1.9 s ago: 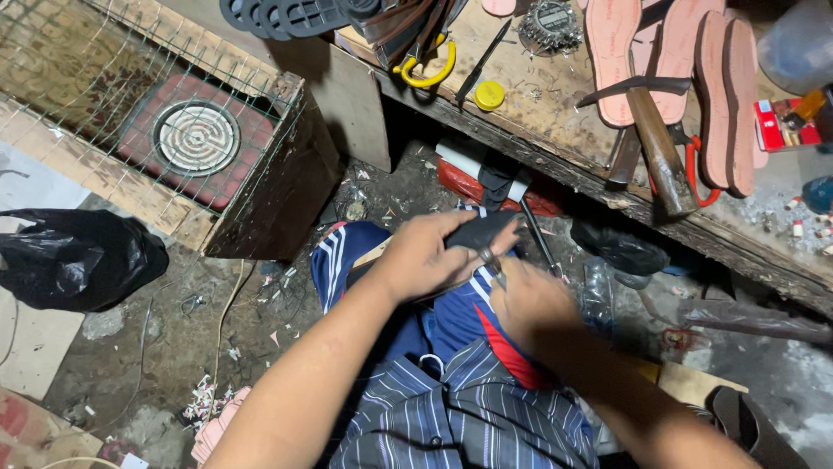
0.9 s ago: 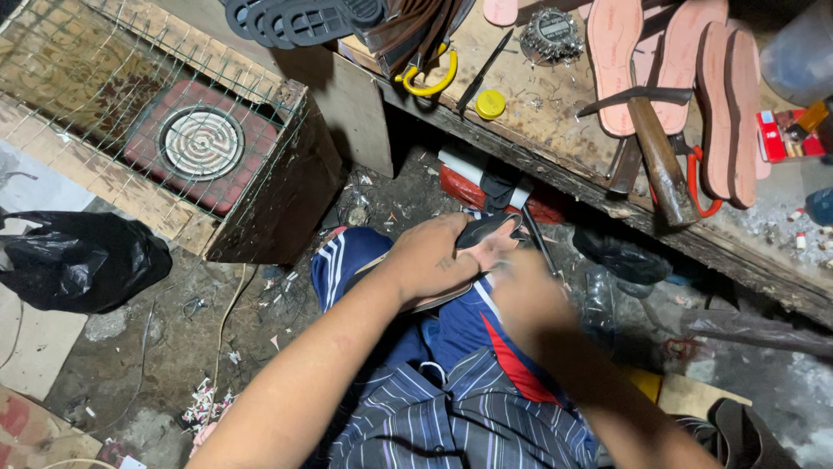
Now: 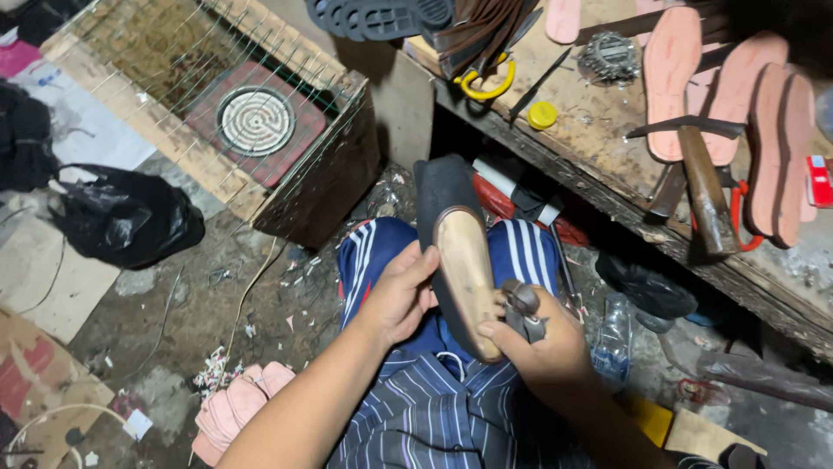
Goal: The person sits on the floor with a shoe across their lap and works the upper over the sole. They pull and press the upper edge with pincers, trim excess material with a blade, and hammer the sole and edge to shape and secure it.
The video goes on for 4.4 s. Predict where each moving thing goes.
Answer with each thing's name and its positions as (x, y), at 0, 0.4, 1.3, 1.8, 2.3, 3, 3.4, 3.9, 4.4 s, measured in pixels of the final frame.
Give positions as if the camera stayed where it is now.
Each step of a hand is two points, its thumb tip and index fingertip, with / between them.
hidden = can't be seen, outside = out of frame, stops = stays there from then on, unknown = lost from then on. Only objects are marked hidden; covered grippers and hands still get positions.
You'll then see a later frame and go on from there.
black shoe on a wooden last with pink insole: (458, 257) (425, 232) (410, 242) (397, 229) (391, 255) (408, 249) (425, 282) (446, 274) (418, 291)
metal pincers with grey handles: (523, 311) (540, 312) (494, 309) (494, 295) hidden hidden hidden hidden hidden
left hand: (429, 246)/(450, 239) (388, 221)/(416, 217) (377, 234)/(408, 225) (354, 228)/(390, 211) (339, 232)/(373, 223) (355, 242)/(405, 225) (370, 270)/(418, 264) (414, 390)/(400, 358) (452, 296)/(427, 198)
right hand: (493, 328)/(501, 303) (510, 325)/(513, 302) (450, 315)/(479, 284) (454, 326)/(475, 271) (521, 386)/(516, 345) (463, 320)/(461, 315) (446, 320)/(463, 254) (458, 291)/(480, 220) (470, 269)/(468, 242)

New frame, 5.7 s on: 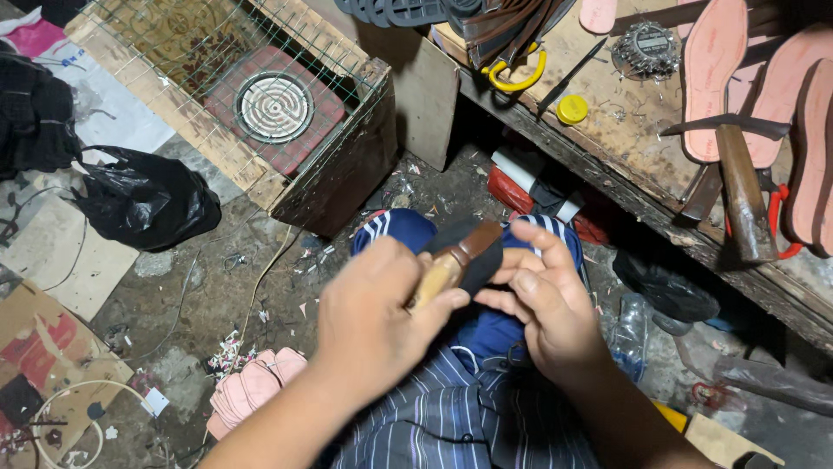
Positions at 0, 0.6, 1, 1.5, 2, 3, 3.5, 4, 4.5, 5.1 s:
black shoe on a wooden last with pink insole: (458, 261) (471, 291) (446, 248) (401, 252) (409, 254) (410, 281) (401, 258) (345, 241) (359, 258) (442, 238)
metal pincers with grey handles: hidden hidden hidden hidden hidden (476, 323) (449, 277) (393, 287) (428, 299) (507, 262)
left hand: (456, 302)/(420, 286) (464, 300)/(439, 270) (417, 183)/(409, 162) (400, 259)/(388, 217) (405, 235)/(400, 191) (427, 303)/(434, 262) (414, 267)/(414, 223) (336, 242)/(332, 203) (355, 269)/(360, 237) (443, 218)/(432, 187)
right hand: (521, 274)/(511, 232) (505, 310)/(512, 234) (473, 279)/(454, 256) (480, 258)/(459, 264) (489, 311)/(494, 278) (486, 359)/(447, 325) (428, 287)/(428, 271) (395, 309)/(374, 297) (415, 310)/(395, 307) (494, 290)/(483, 257)

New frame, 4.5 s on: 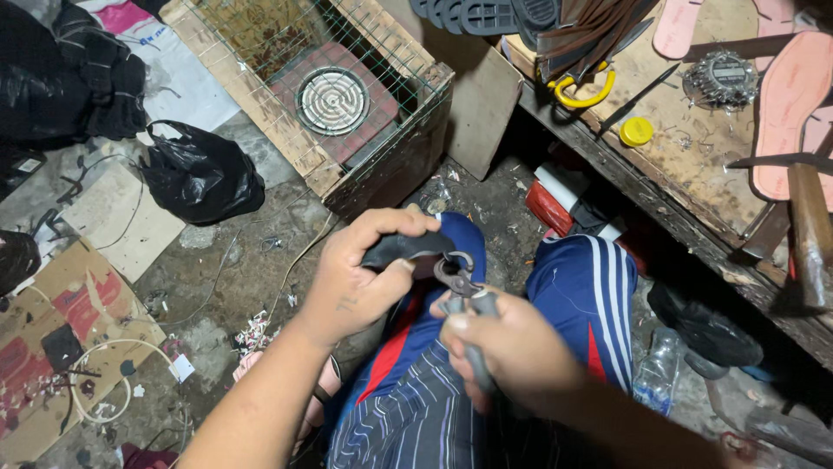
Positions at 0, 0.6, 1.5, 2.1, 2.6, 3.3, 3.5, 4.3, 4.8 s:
black shoe on a wooden last with pink insole: (409, 253) (490, 244) (528, 256) (523, 274) (536, 270) (538, 279) (528, 278) (531, 279) (524, 279)
metal pincers with grey handles: (469, 302) (549, 277) (566, 260) (533, 310) (566, 299) (541, 308) (544, 306) (528, 307) (542, 307)
left hand: (403, 263)/(413, 233) (493, 224)/(486, 193) (535, 266)/(542, 223) (515, 276)/(526, 240) (535, 280)/(547, 241) (524, 279)/(549, 244) (531, 275)/(544, 249) (520, 277)/(534, 252) (519, 288)/(521, 255)
right hand: (456, 311)/(434, 306) (533, 303)/(524, 269) (557, 281)/(577, 246) (523, 362)/(551, 291) (561, 327)/(572, 291) (530, 346)/(554, 319) (532, 336)/(543, 311) (518, 341)/(539, 322) (538, 338)/(543, 303)

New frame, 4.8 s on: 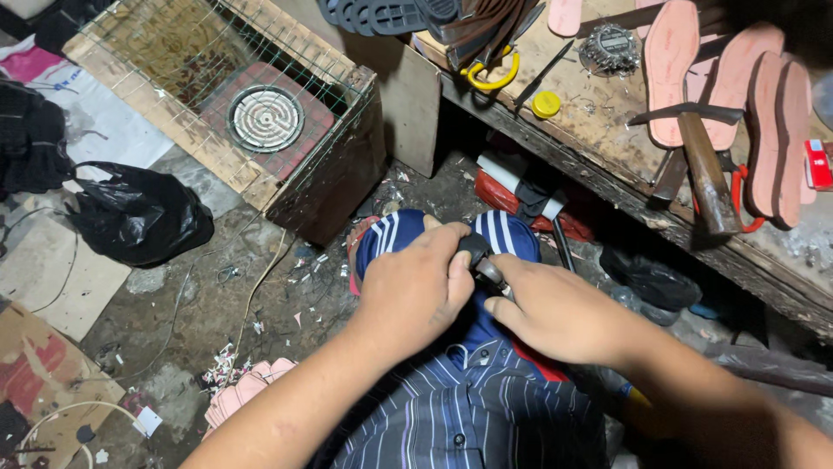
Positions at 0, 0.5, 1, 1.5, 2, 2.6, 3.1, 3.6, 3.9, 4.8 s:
black shoe on a wooden last with pink insole: (469, 253) (464, 250) (458, 252) (467, 250) (454, 251) (453, 243) (445, 245) (447, 241) (441, 241) (430, 240)
metal pincers with grey handles: (493, 279) (473, 278) (477, 289) (481, 281) (449, 292) (461, 278) (435, 288) (445, 277) (431, 278) (427, 278)
left hand: (464, 262)/(463, 232) (457, 254)/(463, 228) (447, 261)/(445, 236) (465, 266)/(455, 237) (435, 256)/(440, 235) (444, 257)/(441, 231) (421, 249)/(426, 227) (431, 253)/(434, 230) (426, 252)/(429, 229) (413, 252)/(409, 233)
right hand: (493, 308)/(494, 276) (471, 298)/(486, 278) (469, 319)/(460, 303) (469, 284)/(480, 276) (447, 323)/(443, 296) (452, 287)/(461, 274) (434, 324)/(438, 298) (443, 291)/(449, 273) (440, 307)/(452, 285) (426, 298)/(428, 278)

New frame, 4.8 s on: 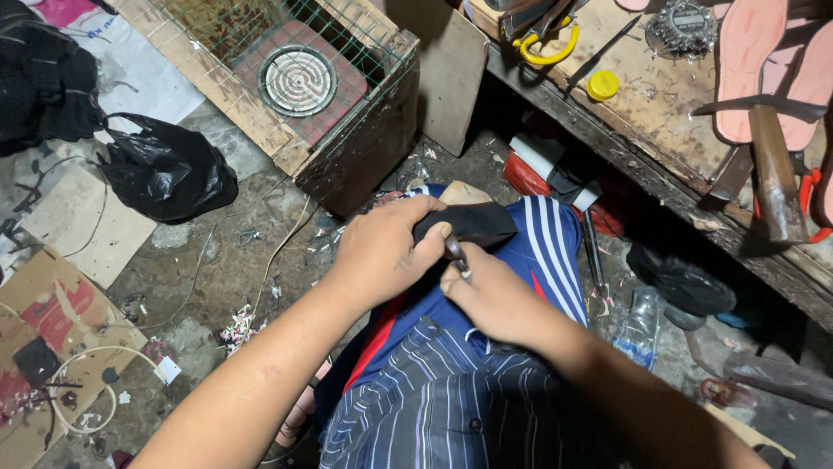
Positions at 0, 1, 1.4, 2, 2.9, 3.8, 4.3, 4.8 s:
black shoe on a wooden last with pink insole: (462, 221) (459, 224) (452, 218) (453, 226) (475, 228) (509, 220) (518, 211) (471, 217)
metal pincers with grey handles: (458, 261) (474, 298) (449, 269) (517, 323) stops
wooden-handled hammer: (773, 160) (773, 160) (773, 160) (773, 160) (617, 250) (608, 276) (479, 237) (588, 324)
left hand: (444, 232)/(440, 212) (440, 243)/(422, 226) (444, 225)/(400, 214) (413, 220)/(388, 221) (422, 232)/(422, 228) (458, 234)/(457, 229) (462, 230)/(460, 223) (429, 215)/(420, 197)
right hand: (450, 280)/(452, 259) (452, 281)/(435, 283) (424, 275)/(432, 276) (608, 274)/(625, 243) (558, 297)/(548, 296) (554, 280)/(544, 277) (511, 275)/(528, 251) (569, 308)/(570, 302)

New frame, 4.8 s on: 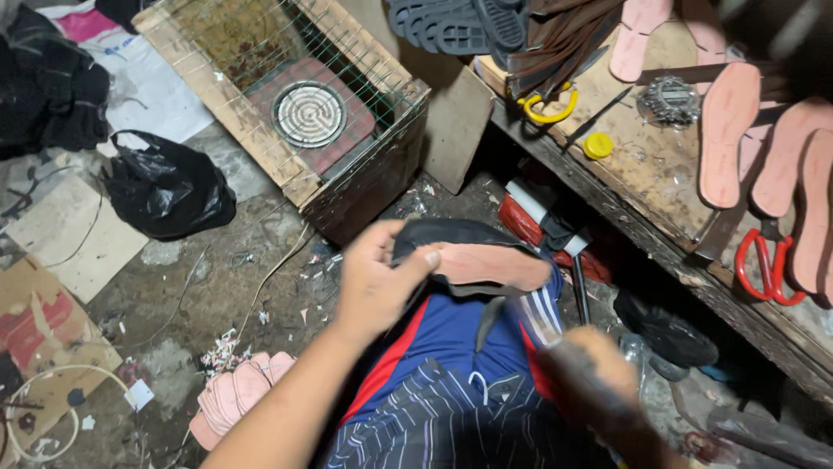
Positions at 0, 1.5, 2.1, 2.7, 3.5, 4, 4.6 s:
black shoe on a wooden last with pink insole: (471, 259) (504, 253) (497, 283) (521, 271) (492, 286) (508, 271) (503, 273)
metal pincers with grey handles: (495, 320) (545, 348) (633, 329) (614, 287) (607, 301) (600, 283) (592, 284)
wooden-handled hammer: (579, 371) (684, 208) stops
left hand: (431, 254)/(423, 236) (526, 276)/(543, 215) (536, 305)/(584, 254) (547, 291)/(573, 242) (551, 299)/(582, 259) (547, 279)/(575, 242) (536, 287)/(554, 252)
right hand: (559, 353)/(561, 347) (551, 394)/(546, 357) (582, 353)/(578, 316) (562, 290)/(571, 287) (577, 322)/(594, 306) (557, 300)/(556, 291) (550, 300)/(564, 289)

